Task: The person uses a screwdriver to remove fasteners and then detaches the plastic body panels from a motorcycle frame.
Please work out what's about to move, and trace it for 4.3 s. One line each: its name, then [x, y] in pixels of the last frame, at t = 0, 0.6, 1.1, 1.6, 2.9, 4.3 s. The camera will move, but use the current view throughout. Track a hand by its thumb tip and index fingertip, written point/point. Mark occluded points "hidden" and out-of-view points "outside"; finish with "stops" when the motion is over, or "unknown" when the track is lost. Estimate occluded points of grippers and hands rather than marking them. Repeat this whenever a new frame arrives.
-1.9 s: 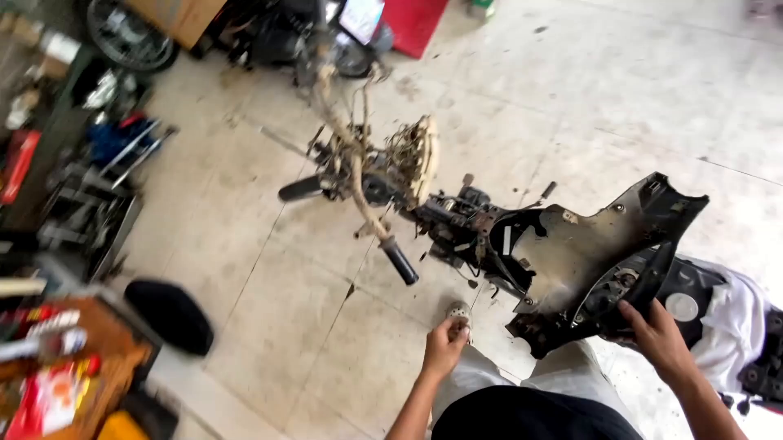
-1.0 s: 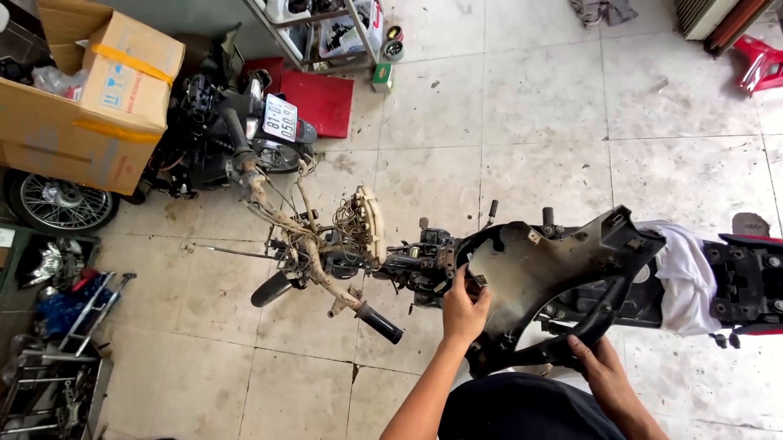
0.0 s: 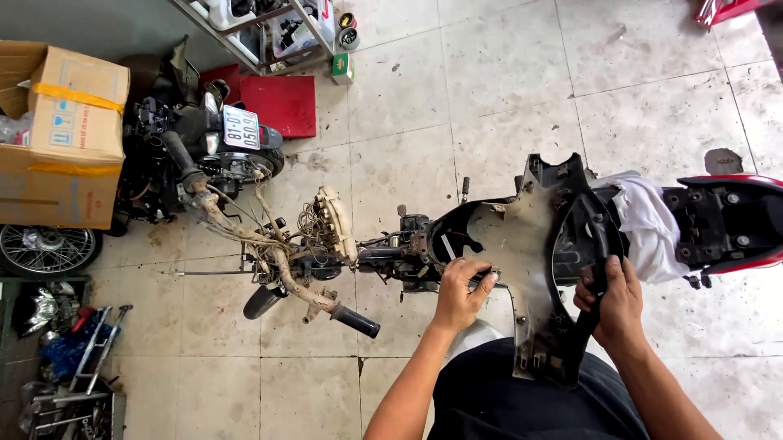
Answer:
black plastic handlebar cover panel: [542, 266] [541, 260] [546, 260] [555, 255] [548, 298] [606, 259]
left hand: [495, 277]/[493, 267] [492, 269]/[493, 270] [492, 266]/[494, 270] [471, 229]/[463, 212] [532, 245]/[539, 252] [548, 281]/[543, 262]
right hand: [610, 256]/[604, 270] [606, 252]/[598, 266] [611, 251]/[595, 253] [637, 251]/[622, 264] outside outside

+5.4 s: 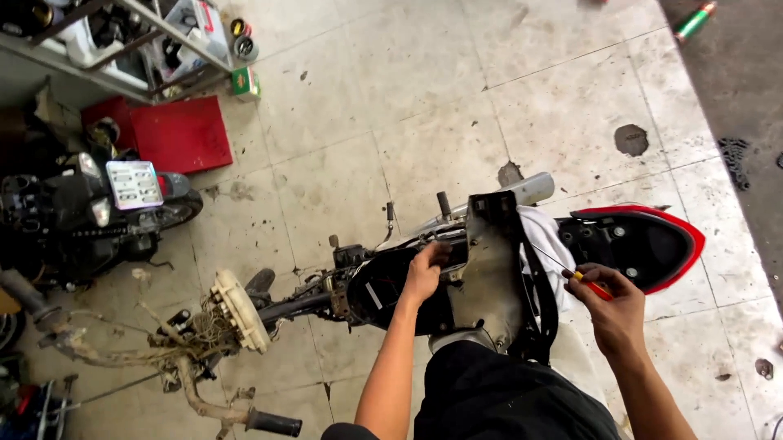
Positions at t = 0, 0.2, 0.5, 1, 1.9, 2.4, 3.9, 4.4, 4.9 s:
black plastic handlebar cover panel: [504, 281] [501, 273] [503, 274] [522, 301] [510, 299] [506, 298] [477, 277] [477, 263] [488, 271]
red and yellow screwdriver: [580, 277] [557, 260] [558, 262] [576, 268] [586, 258] [591, 264] [489, 253] [491, 226] [464, 235]
left hand: [434, 269]/[451, 248] [456, 216]/[449, 204] [494, 209]/[483, 197] [518, 254]/[522, 232] [507, 252]/[516, 230] [500, 255]/[509, 233] [450, 199]/[457, 192] [454, 195]/[448, 192] [451, 197]/[450, 196]
right hand: [569, 285]/[582, 284] [549, 263]/[558, 259] [553, 265]/[554, 250] [566, 274]/[563, 257] [559, 261]/[581, 254] [566, 269]/[591, 259] [474, 245]/[471, 253] [489, 225]/[489, 221] [467, 249]/[461, 220]

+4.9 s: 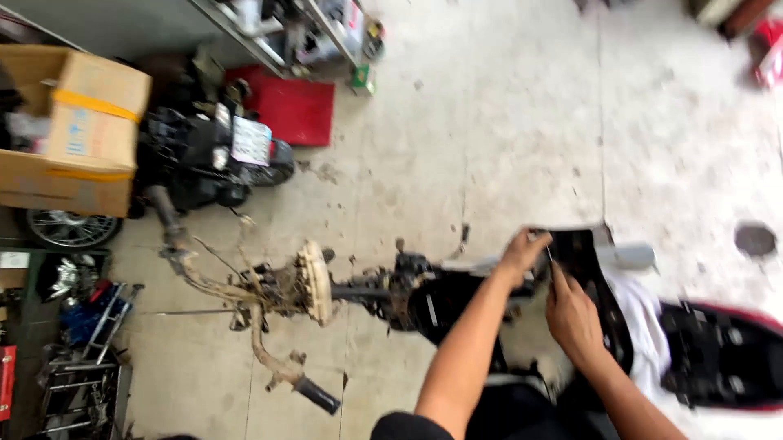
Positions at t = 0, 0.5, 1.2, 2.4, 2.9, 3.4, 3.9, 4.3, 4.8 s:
black plastic handlebar cover panel: [565, 320] [562, 320] [562, 318] [580, 332] [593, 338] [597, 340] [579, 359] [558, 342] [566, 335]
red and yellow screwdriver: [555, 276] [555, 275] [550, 274] [637, 289] [647, 298] [637, 277] [625, 321] [647, 357] [645, 347]
left hand: [548, 235]/[545, 234] [548, 233]/[545, 232] [544, 237]/[538, 231] [580, 263]/[581, 249] [581, 262]/[576, 247] [585, 288]/[592, 263] [569, 292]/[575, 279] [546, 309]/[548, 290] [573, 297]/[584, 270]
right hand: [553, 292]/[555, 261] [555, 292]/[553, 266] [552, 282]/[547, 259] [611, 294]/[633, 283] [626, 299]/[642, 293] [633, 278]/[622, 285] [612, 294]/[614, 303] [628, 349]/[619, 345] [633, 353]/[637, 322]

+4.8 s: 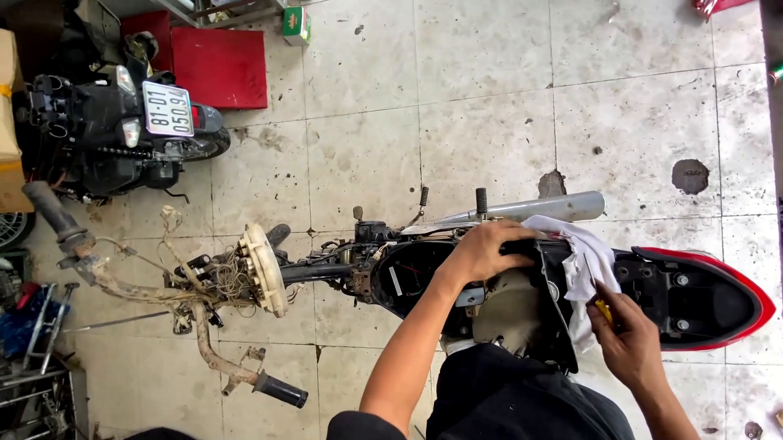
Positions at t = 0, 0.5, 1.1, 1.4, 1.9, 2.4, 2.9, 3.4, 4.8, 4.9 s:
black plastic handlebar cover panel: [529, 306] [567, 313] [569, 319] [569, 322] [557, 311] [555, 314] [562, 319] [559, 316] [570, 324] [571, 324]
red and yellow screwdriver: [602, 306] [620, 299] [618, 289] [619, 290] [615, 275] [636, 290] [607, 280] [602, 273] [654, 240] [648, 241]
left hand: [533, 266]/[544, 236] [588, 278]/[585, 247] [596, 289]/[599, 257] [598, 282]/[603, 260] [572, 252]/[576, 239] [580, 260]/[578, 243] [564, 266]/[584, 259] [564, 260]/[578, 250] [596, 291]/[601, 273] [599, 293]/[603, 274]
right hand: [591, 313]/[594, 282] [621, 311]/[614, 284] [629, 306]/[644, 320] [632, 302]/[650, 321] [621, 291]/[613, 273] [624, 291]/[629, 281] [578, 278]/[593, 277] [574, 270]/[589, 273] [692, 237]/[648, 200] [682, 239]/[635, 206]

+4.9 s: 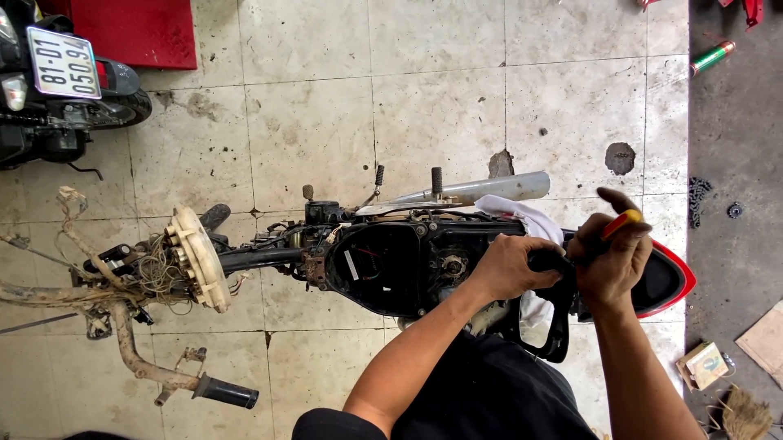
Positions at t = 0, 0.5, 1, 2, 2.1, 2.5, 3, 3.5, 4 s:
black plastic handlebar cover panel: [535, 308] [536, 308] [533, 308] [531, 304] [530, 305] [530, 306] [531, 309] [532, 304] [554, 305]
red and yellow screwdriver: [613, 227] [606, 236] [586, 235] [593, 236] [594, 236] [585, 236] [587, 230] [577, 262] [603, 264]
left hand: [561, 278]/[564, 259] [561, 278]/[563, 256] [558, 278]/[561, 255] [553, 266]/[562, 248] [552, 266]/[561, 248] [555, 270]/[556, 258] [554, 271]/[561, 256] [563, 264]/[562, 249] [560, 264]/[587, 257]
right hand: [648, 227]/[599, 192] [647, 233]/[592, 225] [613, 224]/[565, 237] [615, 231]/[578, 239] [619, 232]/[580, 236] [606, 230]/[567, 242] [611, 223]/[572, 239] [554, 267]/[570, 258] [589, 276]/[598, 272]

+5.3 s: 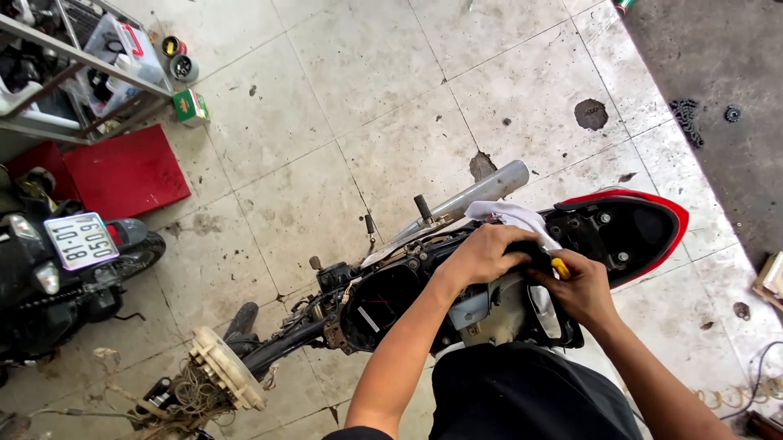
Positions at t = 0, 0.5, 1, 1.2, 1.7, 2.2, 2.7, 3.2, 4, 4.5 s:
black plastic handlebar cover panel: [524, 299] [492, 290] [450, 296] [438, 300] [449, 295] [461, 299] [464, 298] [462, 300] [463, 300] [469, 304]
red and yellow screwdriver: [558, 265] [592, 259] [503, 290] [498, 300] [451, 285] [426, 274] [415, 271] [413, 274] [413, 277] [423, 284]
left hand: [531, 258]/[542, 238] [455, 227]/[454, 215] [388, 262]/[388, 250] [369, 266]/[367, 252] [376, 271]/[370, 259] [380, 268]/[375, 258] [384, 270]/[386, 260] [385, 272]/[390, 263] [388, 276]/[391, 265] [399, 281]/[402, 272]
right hand: [529, 274]/[538, 263] [594, 244]/[573, 241] [514, 307]/[533, 308] [508, 308]/[531, 318] [451, 308]/[433, 281] [450, 289]/[427, 275] [441, 292]/[420, 269] [438, 296]/[416, 273] [435, 298]/[418, 274] [443, 305]/[429, 283]

